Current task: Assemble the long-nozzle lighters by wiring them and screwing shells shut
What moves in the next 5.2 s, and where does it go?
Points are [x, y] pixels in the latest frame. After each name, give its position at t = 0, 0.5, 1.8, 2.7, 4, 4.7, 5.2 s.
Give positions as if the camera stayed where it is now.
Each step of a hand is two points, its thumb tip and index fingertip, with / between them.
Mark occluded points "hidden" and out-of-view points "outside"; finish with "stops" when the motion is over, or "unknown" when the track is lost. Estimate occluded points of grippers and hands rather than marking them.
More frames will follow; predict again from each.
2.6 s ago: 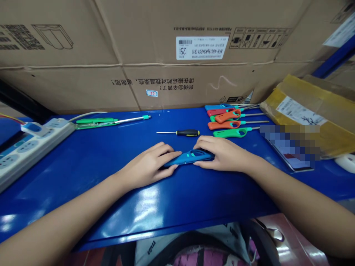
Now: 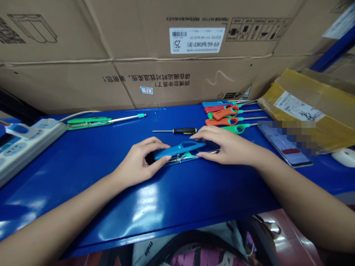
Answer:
blue lighter cover shell half: [179, 149] [179, 153] [176, 143] [173, 143] [173, 143] [175, 149] [179, 150]
metal lighter nozzle with wired inner assembly: [206, 153] [196, 155] [199, 155] [196, 157] [199, 159] [204, 157] [204, 157]
left hand: [171, 157]/[172, 149] [172, 159]/[173, 150] [177, 169]/[187, 160] [170, 168]/[186, 160] [175, 166]/[188, 160] [162, 146]/[168, 140] [167, 160]/[172, 145]
right hand: [200, 156]/[190, 141] [195, 155]/[189, 148] [201, 150]/[195, 145] [198, 156]/[202, 157] [193, 148]/[196, 146] [199, 150]/[201, 149] [208, 150]/[210, 148]

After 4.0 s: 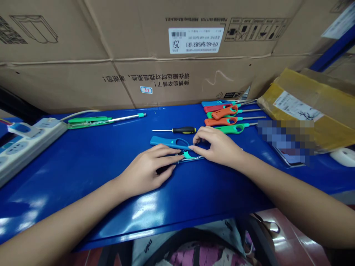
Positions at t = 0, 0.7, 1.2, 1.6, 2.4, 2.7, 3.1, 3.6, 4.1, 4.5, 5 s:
blue lighter cover shell half: [172, 143] [174, 148] [178, 149] [179, 157] [179, 158] [178, 158] [175, 158] [172, 151] [171, 146] [168, 141] [168, 141]
metal lighter nozzle with wired inner assembly: [197, 158] [202, 156] [202, 156] [212, 152] [213, 151] [212, 150] [207, 151] [203, 152] [194, 156] [193, 157] [187, 158]
left hand: [174, 165]/[187, 159] [161, 145]/[167, 140] [166, 159]/[171, 144] [168, 166]/[174, 155] [169, 169]/[173, 158] [168, 169]/[171, 159] [167, 168]/[168, 159] [168, 157]/[168, 151] [168, 156]/[173, 143] [171, 164]/[183, 159] [172, 165]/[182, 160]
right hand: [191, 147]/[195, 145] [197, 149]/[199, 149] [206, 149]/[208, 147] [208, 155]/[209, 156] [208, 156]/[210, 156] [206, 158]/[207, 154] [198, 156]/[204, 157] [201, 159]/[200, 150] [196, 154]/[200, 156] [196, 154]/[200, 155] [188, 156]/[196, 153]

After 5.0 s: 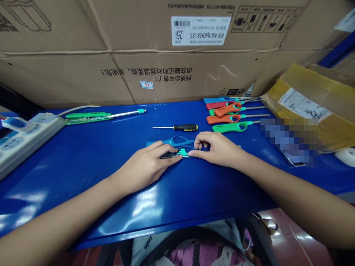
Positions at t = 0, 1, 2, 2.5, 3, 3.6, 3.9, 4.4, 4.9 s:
metal lighter nozzle with wired inner assembly: [189, 156] [195, 157] [193, 155] [194, 153] [196, 152] [196, 151] [190, 153] [181, 155] [179, 154]
left hand: [173, 163]/[184, 158] [178, 161]/[181, 154] [175, 157]/[178, 147] [174, 160]/[176, 160] [162, 153]/[173, 148] [158, 154]/[176, 154] [157, 155]/[176, 156] [158, 156]/[179, 156] [162, 155]/[178, 155]
right hand: [189, 154]/[198, 151] [187, 164]/[192, 155] [197, 154]/[197, 155] [201, 151]/[202, 155] [205, 149]/[203, 153] [198, 153]/[197, 150] [194, 154]/[195, 156] [191, 161]/[184, 158] [188, 168]/[182, 156]

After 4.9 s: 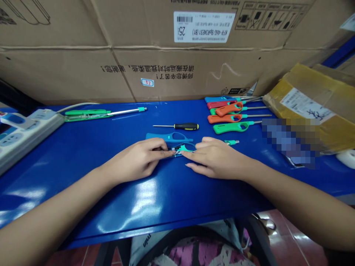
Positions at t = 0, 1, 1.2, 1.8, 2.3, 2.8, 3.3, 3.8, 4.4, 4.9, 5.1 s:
blue lighter base shell half: [177, 154] [177, 154] [178, 155] [178, 155] [180, 153] [180, 153] [173, 153] [178, 164] stops
small turquoise lighter trigger: [183, 149] [183, 149] [185, 149] [185, 149] [188, 142] [196, 132] stops
metal lighter nozzle with wired inner assembly: [180, 153] [182, 154] [185, 155] [187, 154] [192, 150] [199, 151] [188, 145] [182, 149] [189, 144] stops
left hand: [162, 154]/[178, 154] [162, 156]/[178, 155] [162, 156]/[178, 155] [163, 158]/[179, 155] [164, 157]/[180, 155] [168, 159]/[178, 156] [163, 156]/[162, 152] [171, 153]/[172, 153] [167, 151]/[166, 152] [167, 151]/[168, 153] [169, 153]/[173, 144]
right hand: [188, 167]/[182, 155] [188, 156]/[188, 156] [190, 154]/[187, 150] [192, 151]/[193, 154] [196, 140]/[198, 144] [208, 152]/[208, 150] [198, 147]/[194, 149] [193, 150]/[186, 149] [197, 146]/[195, 145] [195, 147]/[193, 146] [194, 147]/[192, 146]

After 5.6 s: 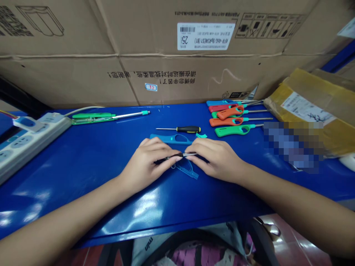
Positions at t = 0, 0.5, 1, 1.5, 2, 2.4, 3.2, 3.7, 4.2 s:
left hand: [179, 159]/[182, 155] [177, 157]/[180, 151] [178, 159]/[182, 157] [179, 160]/[183, 160] [182, 163]/[183, 155] [181, 158]/[180, 164] [169, 156]/[166, 164] [170, 168]/[167, 175] [173, 165]/[171, 171]

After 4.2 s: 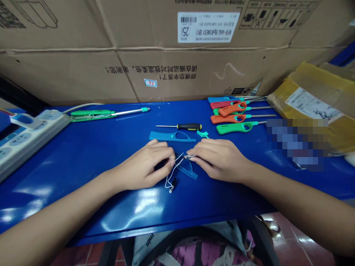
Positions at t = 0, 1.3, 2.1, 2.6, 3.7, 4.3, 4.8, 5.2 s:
left hand: [174, 163]/[171, 169] [174, 161]/[176, 162] [174, 160]/[178, 161] [177, 162]/[184, 161] [181, 162]/[184, 160] [182, 166]/[184, 158] [182, 163]/[186, 162] [183, 163]/[187, 164]

